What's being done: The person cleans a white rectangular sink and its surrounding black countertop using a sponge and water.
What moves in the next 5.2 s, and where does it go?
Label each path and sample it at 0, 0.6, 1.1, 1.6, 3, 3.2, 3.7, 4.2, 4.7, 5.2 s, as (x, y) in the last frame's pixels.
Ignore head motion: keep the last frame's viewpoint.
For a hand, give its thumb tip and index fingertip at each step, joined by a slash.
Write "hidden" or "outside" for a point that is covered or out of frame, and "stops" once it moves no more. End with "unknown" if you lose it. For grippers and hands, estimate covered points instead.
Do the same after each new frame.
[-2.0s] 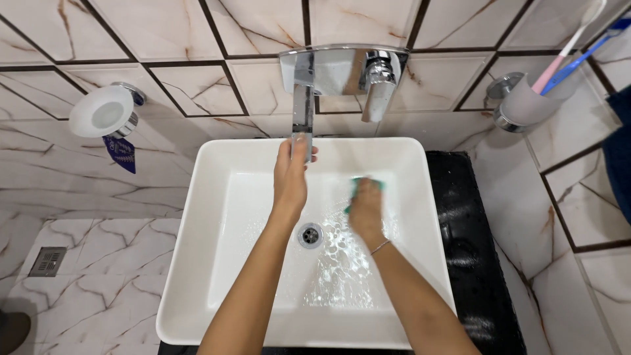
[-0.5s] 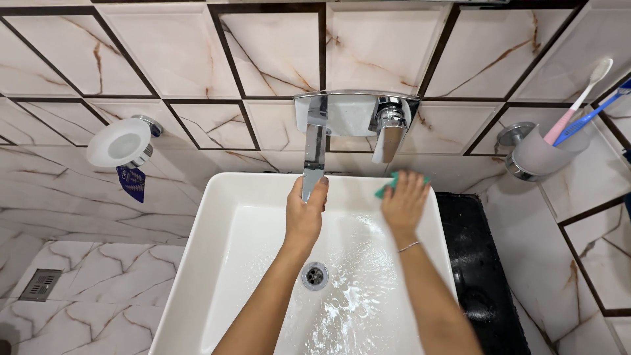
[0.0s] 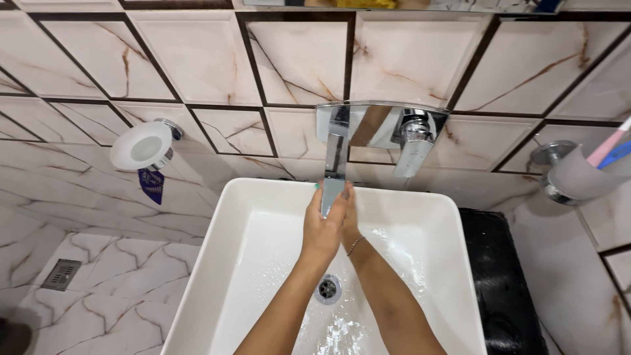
green sponge: (318, 185) (396, 212) (369, 219) (306, 192) (221, 267) (233, 233) (249, 216) (254, 205) (236, 205) (234, 274)
left hand: (344, 192)/(347, 191) (353, 193)/(352, 202) (334, 186)/(335, 195) (344, 192)/(347, 193) (235, 270)/(235, 259) (231, 266)/(233, 254) (233, 269)/(233, 254) (230, 278)/(230, 264) (217, 280)/(220, 270) (215, 269)/(220, 257)
right hand: (319, 205)/(324, 199) (388, 205)/(416, 197) (363, 231)/(360, 213) (292, 212)/(285, 193) (213, 293)/(225, 250) (227, 238)/(236, 212) (242, 229)/(249, 202) (255, 214)/(255, 201) (240, 198)/(244, 203) (231, 275)/(233, 265)

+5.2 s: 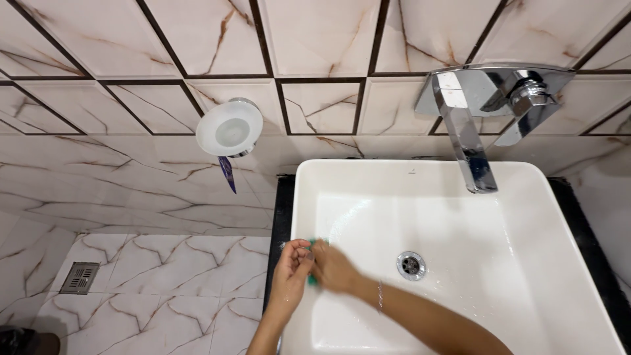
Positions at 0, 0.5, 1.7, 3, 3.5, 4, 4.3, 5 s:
green sponge: (314, 262) (372, 226) (422, 226) (331, 235) (357, 211) (402, 207) (381, 208) (322, 234)
left hand: (309, 259)/(310, 246) (311, 261)/(311, 249) (326, 264)/(321, 254) (321, 262)/(317, 246) (320, 269)/(316, 251) stops
right hand: (311, 264)/(310, 254) (369, 243)/(369, 227) (404, 236)/(407, 215) (330, 241)/(326, 229) (356, 223)/(347, 213) (405, 207)/(404, 200) (384, 210)/(383, 199) (327, 237)/(322, 233)

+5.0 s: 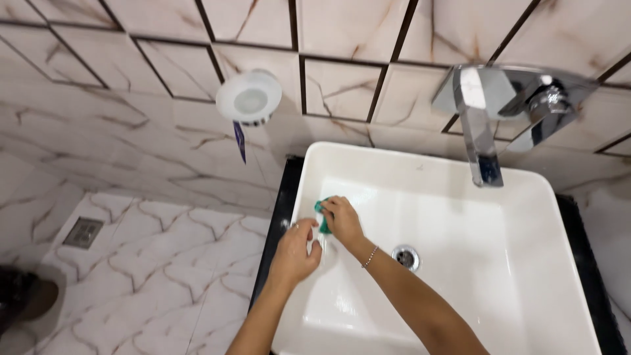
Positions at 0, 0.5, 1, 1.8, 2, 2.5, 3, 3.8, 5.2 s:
green sponge: (322, 216) (322, 295) outside (540, 317) (544, 305) (468, 353) outside (549, 239) outside
left hand: (315, 244)/(314, 227) (314, 247)/(315, 230) (384, 313)/(377, 297) (430, 334)/(416, 322) (429, 330)/(414, 317) (425, 327)/(413, 317) (423, 325)/(412, 317) (419, 330)/(404, 317) (410, 325)/(406, 314)
right hand: (327, 220)/(322, 215) (314, 285)/(311, 277) outside/(484, 349) (515, 334)/(510, 312) (524, 345)/(522, 316) (464, 344)/(463, 339) outside (523, 232)/(520, 210) (442, 348)/(436, 341)

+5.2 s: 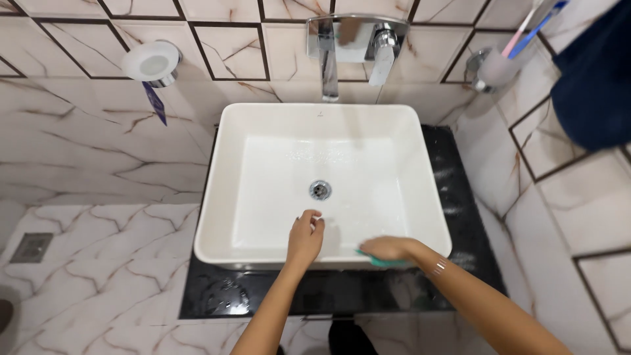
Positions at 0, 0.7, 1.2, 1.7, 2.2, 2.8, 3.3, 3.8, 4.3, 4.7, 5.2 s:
green sponge: (383, 259) (342, 231) (348, 246) (340, 239) (286, 240) (310, 255) (332, 258) (291, 253) (405, 257) (394, 257) (368, 245)
left hand: (320, 220)/(319, 215) (256, 236)/(259, 226) (249, 242)/(252, 236) (249, 236)/(253, 229) (251, 233)/(256, 230) (247, 239)/(252, 235) (236, 251)/(240, 246) (235, 251)/(237, 244) (237, 252)/(240, 246) (238, 251)/(242, 247) (243, 251)/(248, 245)
right hand: (361, 248)/(361, 249) (339, 212)/(345, 229) (330, 250)/(334, 240) (327, 252)/(326, 236) (281, 257)/(263, 242) (312, 267)/(282, 261) (335, 270)/(305, 265) (304, 260)/(270, 264) (408, 263)/(422, 262) (389, 257)/(409, 259) (377, 241)/(381, 238)

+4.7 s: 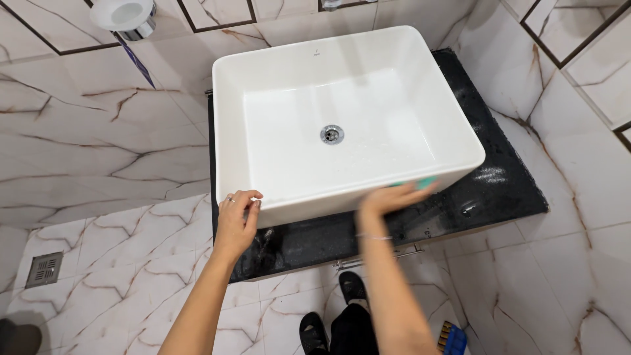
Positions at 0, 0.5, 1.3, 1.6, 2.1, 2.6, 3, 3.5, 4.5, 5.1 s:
green sponge: (418, 183) (389, 174) (345, 201) (448, 159) (456, 141) (454, 111) (445, 107) (453, 123) (425, 82) (461, 75)
left hand: (257, 203)/(260, 199) (261, 202)/(265, 196) (250, 197)/(258, 188) (256, 194)/(255, 187) (443, 161)/(445, 151) (448, 133)/(447, 123) (436, 143)/(441, 130) (444, 138)/(441, 123) (439, 142)/(443, 130) (432, 124)/(435, 118)
right hand: (413, 183)/(434, 183) (399, 167)/(402, 164) (356, 210)/(323, 214) (436, 165)/(452, 145) (473, 135)/(453, 132) (465, 104)/(446, 106) (456, 89)/(441, 109) (461, 111)/(445, 110) (429, 74)/(415, 78) (459, 73)/(458, 64)

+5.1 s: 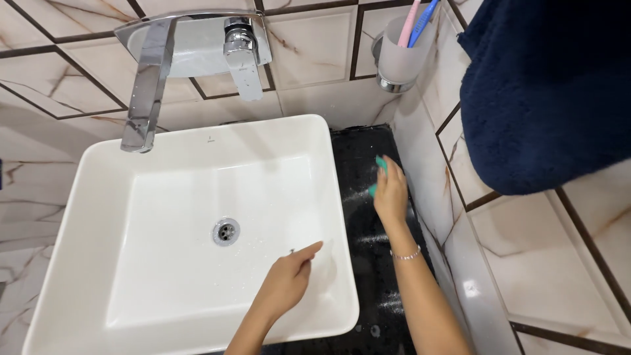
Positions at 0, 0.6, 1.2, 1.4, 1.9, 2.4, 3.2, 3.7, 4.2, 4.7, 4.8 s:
green sponge: (379, 174) (371, 186) (357, 190) (378, 196) (379, 161) (364, 155) (370, 135) (352, 141) (347, 141) (361, 138) (353, 143)
left hand: (305, 264)/(319, 247) (271, 289)/(280, 271) (268, 287)/(276, 274) (270, 290)/(279, 278) (275, 300)/(285, 288) (317, 228)/(318, 210) (337, 168)/(328, 137) stops
right hand: (375, 172)/(377, 158) (357, 184)/(360, 178) (343, 210)/(340, 190) (375, 210)/(376, 184) (371, 172)/(372, 150) (361, 164)/(357, 146) (369, 134)/(375, 120) (354, 148)/(350, 137) (349, 147)/(350, 137) (357, 143)/(365, 135) (342, 159)/(346, 141)

